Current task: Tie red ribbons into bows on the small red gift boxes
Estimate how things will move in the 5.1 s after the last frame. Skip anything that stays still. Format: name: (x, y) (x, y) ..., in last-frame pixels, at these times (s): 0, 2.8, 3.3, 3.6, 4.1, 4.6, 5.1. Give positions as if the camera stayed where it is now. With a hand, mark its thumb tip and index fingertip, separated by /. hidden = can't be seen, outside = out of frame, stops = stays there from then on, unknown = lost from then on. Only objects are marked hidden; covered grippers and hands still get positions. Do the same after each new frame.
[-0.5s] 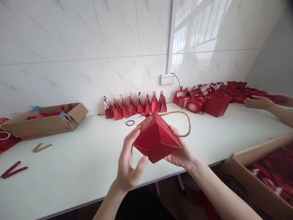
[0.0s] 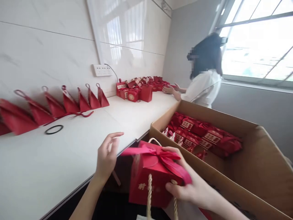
red gift box with gold emblem and bright ribbon bow: (133, 95) (133, 95) (133, 95) (132, 97) (108, 109) (50, 137) (53, 138)
left hand: (119, 139)/(124, 135) outside (46, 141)/(46, 138) (33, 142)/(35, 141) (33, 145)/(38, 142) (31, 139)/(25, 133) (22, 141)/(36, 134)
right hand: (167, 182)/(161, 149) (108, 149)/(113, 152) (128, 110)/(129, 107) (132, 98)/(136, 91) unknown

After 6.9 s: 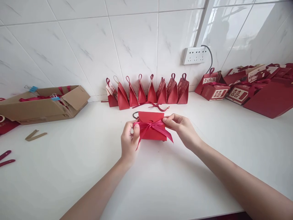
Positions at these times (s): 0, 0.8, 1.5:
red gift box with gold emblem and bright ribbon bow: (152, 126) (153, 128) (161, 117)
left hand: (137, 123)/(140, 128) (137, 123)/(140, 123) (140, 131)/(136, 110)
right hand: (162, 117)/(168, 124) (156, 144)/(160, 107) (176, 113)/(166, 106)

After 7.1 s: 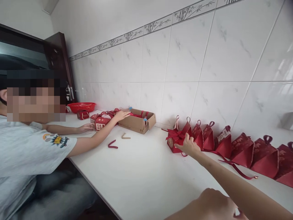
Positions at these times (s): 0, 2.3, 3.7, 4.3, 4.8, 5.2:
red gift box with gold emblem and dark ribbon bow: (175, 142) outside hidden hidden hidden hidden
small cardboard box with blue binder clips: (136, 121) (172, 142) outside outside outside (234, 214)
bunch of red ribbons: (139, 115) (139, 115) outside outside outside (235, 201)
left hand: outside/(234, 218) (167, 170)/(170, 174) unknown

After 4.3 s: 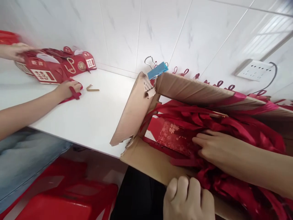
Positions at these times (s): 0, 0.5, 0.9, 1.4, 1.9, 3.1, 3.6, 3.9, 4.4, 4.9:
small cardboard box with blue binder clips: (201, 141) (191, 137) (176, 131) (176, 132) (185, 134) (184, 136) (181, 139) (182, 140) (189, 137) (188, 134)
bunch of red ribbons: (222, 147) (215, 142) (185, 126) (163, 128) (173, 118) (174, 125) (176, 128) (177, 129) (179, 131) (183, 119)
left hand: (195, 183)/(202, 196) (202, 186)/(208, 188) (206, 188)/(212, 182) (212, 187)/(216, 180) (218, 187)/(221, 183) (219, 190)/(224, 187) (216, 193)/(222, 192) (218, 190)/(224, 193) (224, 183)/(222, 184) (216, 187)/(218, 184)
right hand: (203, 152)/(204, 158) (209, 144)/(190, 140) (204, 106)/(197, 101) (179, 143)/(162, 136) (191, 122)/(177, 111) (186, 128)/(166, 123) unknown

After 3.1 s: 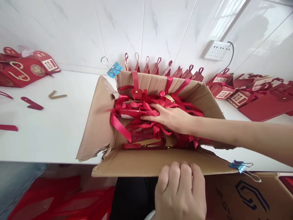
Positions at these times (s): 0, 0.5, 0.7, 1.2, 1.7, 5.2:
small cardboard box with blue binder clips: (158, 127) (156, 131) (157, 131) (164, 127) (162, 124) (77, 75)
bunch of red ribbons: (156, 117) (158, 119) (159, 120) (161, 121) (163, 109) (82, 55)
left hand: (189, 171)/(194, 166) (187, 174)/(194, 170) (188, 171)/(195, 171) (194, 162)/(193, 164) (187, 168)/(190, 164) (60, 74)/(62, 74)

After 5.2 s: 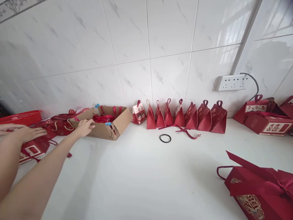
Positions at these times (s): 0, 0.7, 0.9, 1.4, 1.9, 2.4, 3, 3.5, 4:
red gift box with gold emblem and dark ribbon bow: (261, 194) (261, 194) (261, 194) (261, 194) (203, 151) (179, 164) (179, 155) (178, 158) (179, 154)

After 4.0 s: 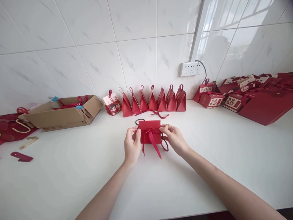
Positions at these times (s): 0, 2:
red gift box with gold emblem and dark ribbon bow: (150, 133) outside

